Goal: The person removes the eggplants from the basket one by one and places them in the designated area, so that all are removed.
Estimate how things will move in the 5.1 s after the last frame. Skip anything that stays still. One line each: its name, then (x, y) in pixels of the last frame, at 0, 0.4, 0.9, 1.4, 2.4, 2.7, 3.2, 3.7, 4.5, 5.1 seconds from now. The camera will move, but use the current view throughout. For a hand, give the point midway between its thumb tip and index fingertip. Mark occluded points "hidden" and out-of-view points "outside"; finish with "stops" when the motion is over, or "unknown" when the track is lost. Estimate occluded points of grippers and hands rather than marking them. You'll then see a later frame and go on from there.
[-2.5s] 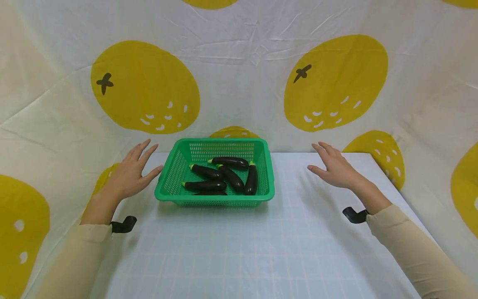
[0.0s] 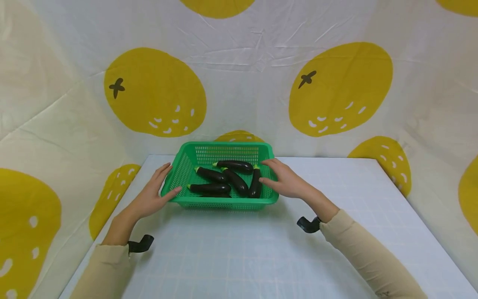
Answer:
dark purple eggplant: (237, 182) (237, 182) (237, 182) (235, 178) (232, 178) (231, 177) (230, 173) (229, 170) (234, 168) (241, 166)
right hand: (260, 172) (248, 175) (236, 176) (231, 178) (235, 188) (234, 186) (232, 180) (231, 175) (235, 174) (244, 172)

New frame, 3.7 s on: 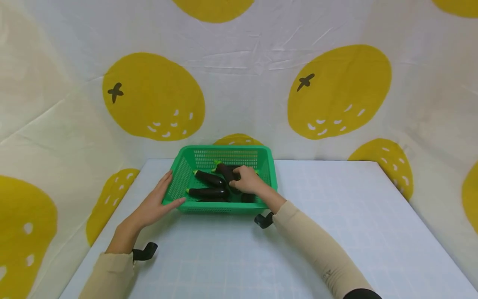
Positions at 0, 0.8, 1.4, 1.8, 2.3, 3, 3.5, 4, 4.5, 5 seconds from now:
dark purple eggplant: (228, 174) (231, 171) (239, 169) (244, 169) (250, 167) (266, 167) (281, 169) (288, 177) (287, 185) (283, 184)
right hand: (229, 178) (234, 177) (242, 175) (247, 175) (255, 173) (270, 171) (284, 173) (290, 181) (289, 189) (287, 193)

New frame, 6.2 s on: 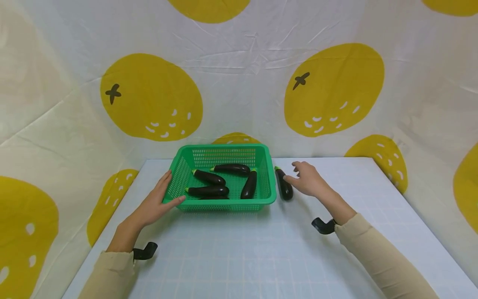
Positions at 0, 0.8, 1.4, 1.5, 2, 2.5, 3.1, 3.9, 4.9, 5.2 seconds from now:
dark purple eggplant: (249, 185) (249, 185) (249, 185) (249, 185) (248, 185) (248, 181) (246, 169) (255, 169) (282, 166) (289, 167)
right hand: (289, 172) (259, 175) (243, 178) (242, 180) (241, 191) (244, 186) (246, 170) (256, 169) (284, 168) (291, 169)

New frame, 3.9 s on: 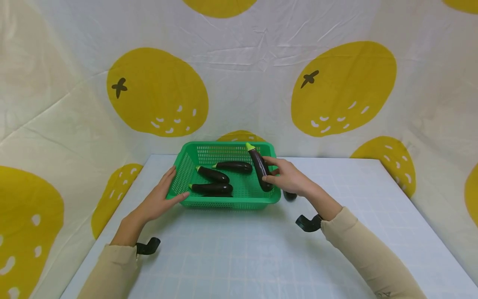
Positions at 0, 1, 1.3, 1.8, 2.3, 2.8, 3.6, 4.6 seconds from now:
dark purple eggplant: (261, 168) (289, 166) (296, 167) (301, 171) (302, 174) (304, 177) stops
right hand: (261, 168) (290, 167) (297, 169) (302, 173) (302, 175) (304, 179) stops

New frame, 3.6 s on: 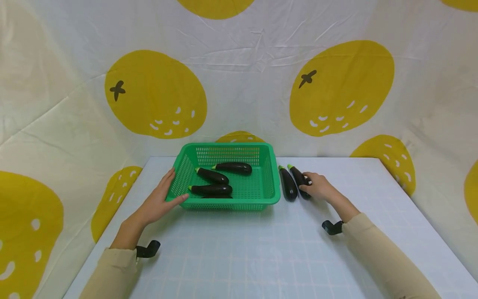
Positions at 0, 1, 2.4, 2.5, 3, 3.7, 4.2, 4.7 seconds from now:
dark purple eggplant: (211, 190) (211, 190) (211, 190) (211, 190) (211, 190) (211, 190) (209, 189) (220, 186)
right hand: (303, 181) (305, 181) (267, 176) (264, 175) (235, 183) (209, 190) (209, 192) (224, 191)

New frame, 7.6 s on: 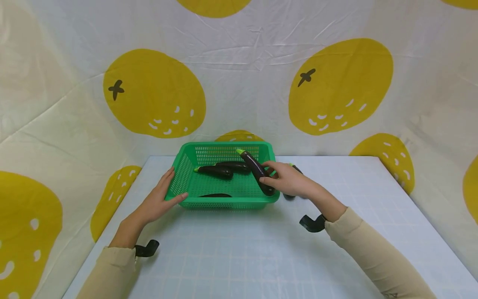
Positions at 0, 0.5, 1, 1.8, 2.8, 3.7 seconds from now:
dark purple eggplant: (258, 171) (274, 165) (294, 163) (313, 168) (314, 178) (314, 179)
right hand: (260, 174) (277, 170) (296, 167) (316, 172) (318, 178) (308, 176)

